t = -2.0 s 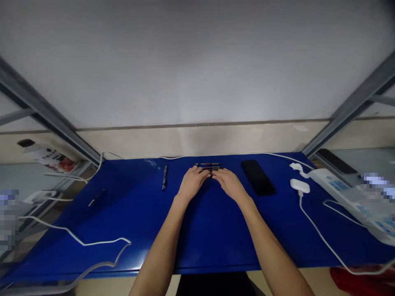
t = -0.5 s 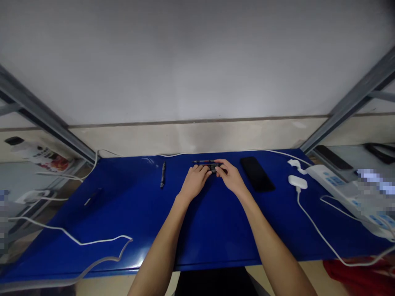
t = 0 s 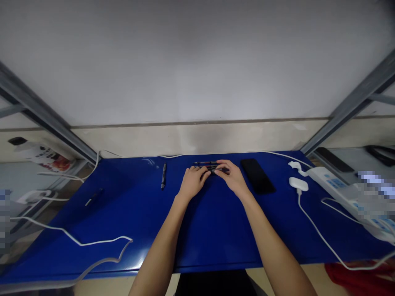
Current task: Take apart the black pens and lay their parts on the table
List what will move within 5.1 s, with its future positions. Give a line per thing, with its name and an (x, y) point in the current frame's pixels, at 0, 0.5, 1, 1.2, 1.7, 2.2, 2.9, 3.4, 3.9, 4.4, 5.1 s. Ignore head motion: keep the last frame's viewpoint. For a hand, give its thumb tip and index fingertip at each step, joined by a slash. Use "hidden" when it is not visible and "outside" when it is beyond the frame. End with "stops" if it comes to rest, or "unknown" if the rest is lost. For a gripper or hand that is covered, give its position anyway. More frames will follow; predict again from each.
black pen tip section: (224, 170) (237, 166) (230, 168) (229, 168) hidden hidden hidden hidden hidden hidden hidden
left hand: (210, 173)/(209, 173) (204, 168)/(203, 171) (205, 168)/(202, 171) (206, 169)/(203, 171) (208, 171)/(205, 173) (201, 166)/(199, 173) stops
right hand: (217, 170)/(217, 162) (233, 161)/(231, 162) (228, 166)/(227, 168) (229, 163)/(227, 166) (218, 167)/(218, 176) (220, 166)/(220, 175) (218, 168)/(217, 172) (218, 169)/(219, 173) (222, 165)/(222, 175) (220, 166)/(220, 170) (219, 167)/(220, 170)

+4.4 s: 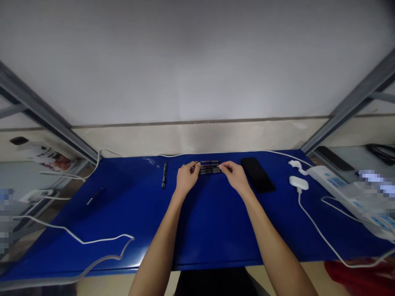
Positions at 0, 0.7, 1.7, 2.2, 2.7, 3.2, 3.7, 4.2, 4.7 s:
black pen tip section: hidden hidden hidden (229, 169) (229, 169) (231, 164) (221, 170) (222, 170) hidden
left hand: (199, 164)/(197, 173) (199, 164)/(198, 173) (210, 170)/(208, 174) (206, 166)/(204, 174) (205, 166)/(203, 174) (205, 166)/(202, 173) (214, 173)/(211, 172) (213, 173)/(214, 168) (214, 173)/(215, 172)
right hand: (221, 165)/(220, 169) (220, 166)/(220, 169) (214, 170)/(215, 174) (227, 168)/(228, 168) (230, 169)/(230, 170) (228, 162)/(226, 161) (217, 168)/(216, 169) (215, 170)/(216, 172) (217, 168)/(219, 176)

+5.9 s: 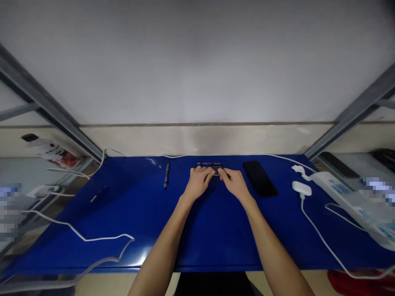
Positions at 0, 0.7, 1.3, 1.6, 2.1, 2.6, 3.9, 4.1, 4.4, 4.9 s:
black pen: (214, 170) (215, 171) (204, 168) (213, 167) (231, 175) (232, 181) (234, 175) stops
left hand: (214, 172)/(215, 174) (218, 176)/(218, 175) (203, 162)/(203, 163) (206, 163)/(209, 164) (233, 186)/(231, 195) (231, 182)/(231, 194) (222, 172)/(230, 186) (217, 170)/(230, 185) stops
right hand: (219, 170)/(220, 179) (220, 168)/(228, 181) (213, 172)/(210, 178) (226, 165)/(224, 168) (238, 158)/(232, 169) (243, 160)/(242, 174) (248, 163)/(247, 173) stops

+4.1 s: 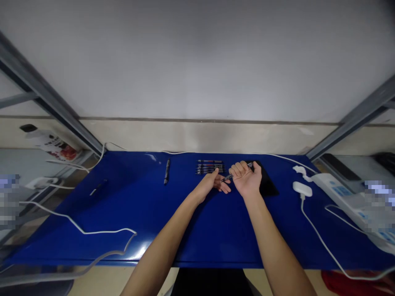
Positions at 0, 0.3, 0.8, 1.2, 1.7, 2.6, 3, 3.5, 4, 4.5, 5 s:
left hand: (219, 168)/(230, 184) (217, 166)/(230, 184) (216, 166)/(230, 184) (216, 166)/(231, 184) (216, 166)/(231, 184) (215, 166)/(230, 183) (214, 165)/(229, 183) (213, 165)/(229, 183) (213, 164)/(229, 183) (218, 167)/(229, 183) (228, 177)/(229, 186)
right hand: (252, 162)/(249, 172) (253, 162)/(249, 172) (252, 162)/(249, 173) (253, 162)/(249, 173) (252, 163)/(249, 173) (252, 164)/(249, 172) (252, 165)/(249, 173) (251, 165)/(248, 173) (251, 165)/(248, 172) (251, 164)/(248, 173) (247, 155)/(239, 166)

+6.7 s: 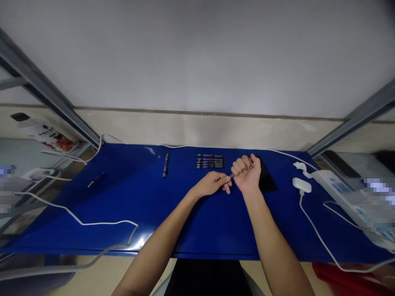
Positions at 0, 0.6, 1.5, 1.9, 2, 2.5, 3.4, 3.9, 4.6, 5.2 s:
black pen: (238, 171) (224, 163) (177, 156) (172, 158) (172, 159) (173, 159) (170, 165) stops
black pen: (166, 164) (166, 164) hidden hidden hidden (159, 171) (164, 165) stops
left hand: (231, 178)/(232, 188) (219, 163)/(220, 168) (179, 157)/(176, 156) (173, 159)/(167, 155) (172, 159)/(169, 157) (178, 155)/(172, 150) (215, 169)/(215, 166) (215, 168)/(213, 171) (213, 165)/(212, 169) (212, 164)/(211, 168)
right hand: (252, 153)/(251, 168) (246, 151)/(236, 153) (212, 168)/(215, 177) (216, 170)/(213, 165) (217, 171)/(214, 168) (215, 171)/(214, 172) (218, 168)/(213, 166) (217, 170)/(214, 172) (217, 167)/(217, 166) (218, 166)/(219, 154)

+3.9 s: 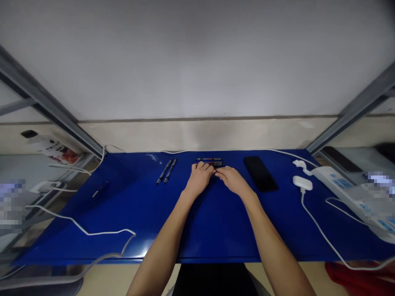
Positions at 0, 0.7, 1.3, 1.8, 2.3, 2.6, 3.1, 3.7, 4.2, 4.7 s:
black pen: (214, 171) (214, 170) (213, 167) (211, 167) (200, 164) (201, 164) (210, 166) stops
black pen tip section: hidden (222, 171) (223, 168) (225, 168) (238, 163) (236, 166) hidden hidden hidden hidden
left hand: (214, 171)/(212, 174) (212, 168)/(212, 172) (211, 167)/(210, 172) (210, 166)/(209, 171) (200, 161)/(199, 169) (200, 161)/(199, 169) (209, 164)/(206, 172) (204, 161)/(203, 171) (202, 160)/(199, 171) (202, 160)/(199, 171)
right hand: (217, 173)/(214, 175) (216, 170)/(216, 169) (217, 170)/(217, 157) (218, 168)/(217, 159) (234, 160)/(231, 159) (232, 164)/(231, 160) (224, 161)/(221, 171) (225, 162)/(223, 171) (223, 163)/(222, 173) (222, 165)/(222, 172)

